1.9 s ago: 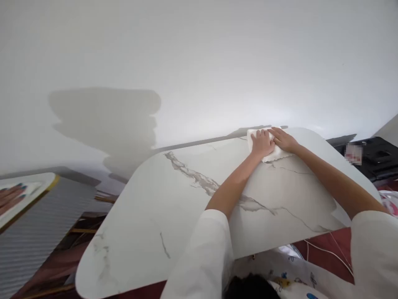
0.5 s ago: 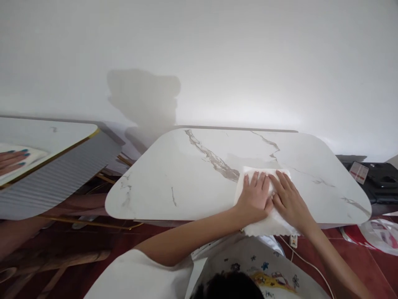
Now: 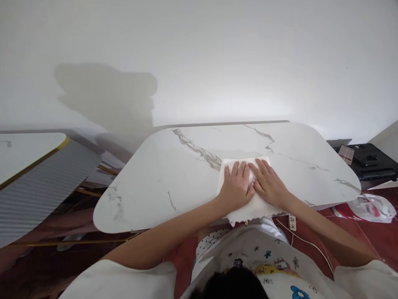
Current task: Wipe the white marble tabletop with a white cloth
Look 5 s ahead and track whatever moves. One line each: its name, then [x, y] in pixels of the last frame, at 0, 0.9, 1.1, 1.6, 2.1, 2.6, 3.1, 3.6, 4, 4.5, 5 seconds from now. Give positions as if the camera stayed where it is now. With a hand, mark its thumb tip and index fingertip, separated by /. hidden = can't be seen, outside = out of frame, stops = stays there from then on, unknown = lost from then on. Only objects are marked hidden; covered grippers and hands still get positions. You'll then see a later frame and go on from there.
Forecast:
white cloth: [248, 189] [245, 136] [244, 136] [230, 135] [227, 149] [224, 185] [211, 193] [207, 172] [207, 148] [209, 137] [193, 135]
left hand: [251, 182]/[249, 165] [245, 132]/[245, 125] [245, 132]/[245, 126] [231, 132]/[232, 124] [227, 147]/[228, 136] [225, 182]/[226, 165] [209, 190]/[214, 171] [203, 168]/[207, 155] [206, 144]/[208, 135] [207, 133]/[209, 126] [192, 133]/[195, 125]
right hand: [255, 180]/[250, 164] [248, 131]/[244, 124] [247, 131]/[244, 124] [234, 131]/[232, 122] [232, 144]/[229, 135] [230, 179]/[227, 163] [215, 187]/[213, 169] [208, 165]/[206, 152] [210, 142]/[207, 133] [212, 132]/[209, 124] [197, 131]/[195, 123]

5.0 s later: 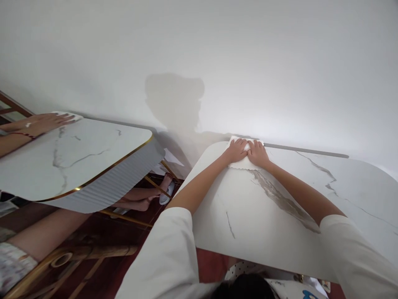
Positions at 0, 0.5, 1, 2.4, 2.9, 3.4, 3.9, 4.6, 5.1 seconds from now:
white cloth: [246, 153] [241, 171] [241, 219] [231, 159] [226, 151] [218, 156] [205, 184] [201, 203] [226, 213]
left hand: [246, 151]/[249, 144] [241, 168]/[244, 157] [241, 217]/[244, 195] [231, 152]/[234, 147] [224, 147]/[228, 141] [217, 152]/[222, 146] [203, 181]/[211, 169] [200, 200]/[208, 184] [224, 208]/[231, 190]
right hand: [250, 150]/[249, 141] [245, 167]/[244, 156] [246, 216]/[245, 194] [233, 155]/[234, 147] [227, 149]/[229, 141] [220, 154]/[223, 145] [205, 183]/[211, 167] [202, 203]/[207, 182] [227, 212]/[230, 190]

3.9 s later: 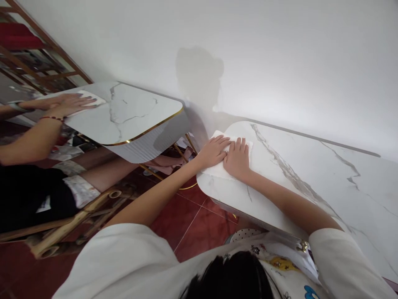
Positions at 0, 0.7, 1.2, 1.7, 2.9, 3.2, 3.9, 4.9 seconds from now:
white cloth: [226, 155] [223, 170] [243, 182] [255, 152] [268, 136] [275, 137] [271, 173] [285, 202]
left hand: [226, 152]/[233, 143] [222, 167]/[230, 155] [243, 177]/[250, 164] [254, 147]/[260, 141] [267, 132]/[271, 128] [275, 134]/[279, 130] [271, 167]/[274, 156] [289, 197]/[289, 180]
right hand: [227, 154]/[234, 141] [224, 169]/[229, 153] [245, 181]/[249, 163] [257, 149]/[260, 140] [271, 134]/[271, 127] [278, 136]/[279, 128] [275, 170]/[276, 156] [292, 200]/[289, 179]

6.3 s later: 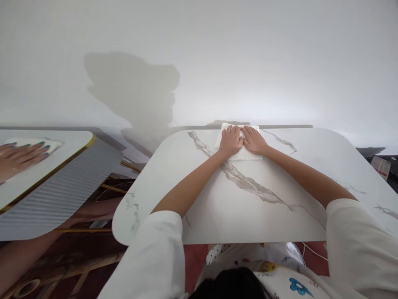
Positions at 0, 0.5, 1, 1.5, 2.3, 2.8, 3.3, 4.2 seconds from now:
white cloth: [241, 142] [253, 140] [257, 155] [264, 202] [284, 178] [272, 145] [272, 143] [279, 144]
left hand: [240, 137]/[242, 130] [253, 136]/[253, 129] [257, 151]/[256, 142] [265, 196]/[262, 177] [287, 174]/[285, 160] [275, 139]/[274, 133] [271, 133]/[269, 129] [283, 134]/[278, 129]
right hand: [245, 138]/[240, 129] [256, 137]/[252, 128] [259, 152]/[255, 141] [269, 197]/[262, 178] [289, 175]/[281, 160] [277, 140]/[269, 131] [274, 136]/[271, 127] [286, 133]/[281, 127]

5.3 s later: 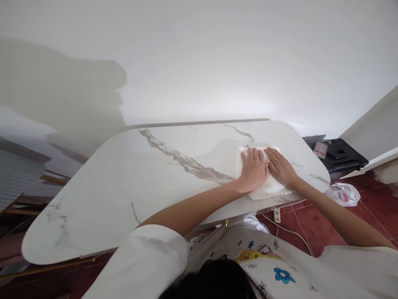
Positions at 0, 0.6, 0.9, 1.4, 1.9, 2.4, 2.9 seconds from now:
white cloth: [264, 173] [275, 177] [280, 173] [266, 146] [258, 135] [263, 132] [277, 148]
left hand: [266, 163]/[260, 151] [280, 168]/[271, 154] [285, 164]/[276, 152] [269, 138]/[265, 135] [262, 127]/[259, 125] [268, 124]/[265, 121] [282, 142]/[277, 137]
right hand: [268, 161]/[263, 150] [280, 165]/[273, 153] [285, 161]/[278, 150] [271, 136]/[266, 130] [263, 125]/[259, 121] [270, 123]/[265, 119] [283, 139]/[278, 132]

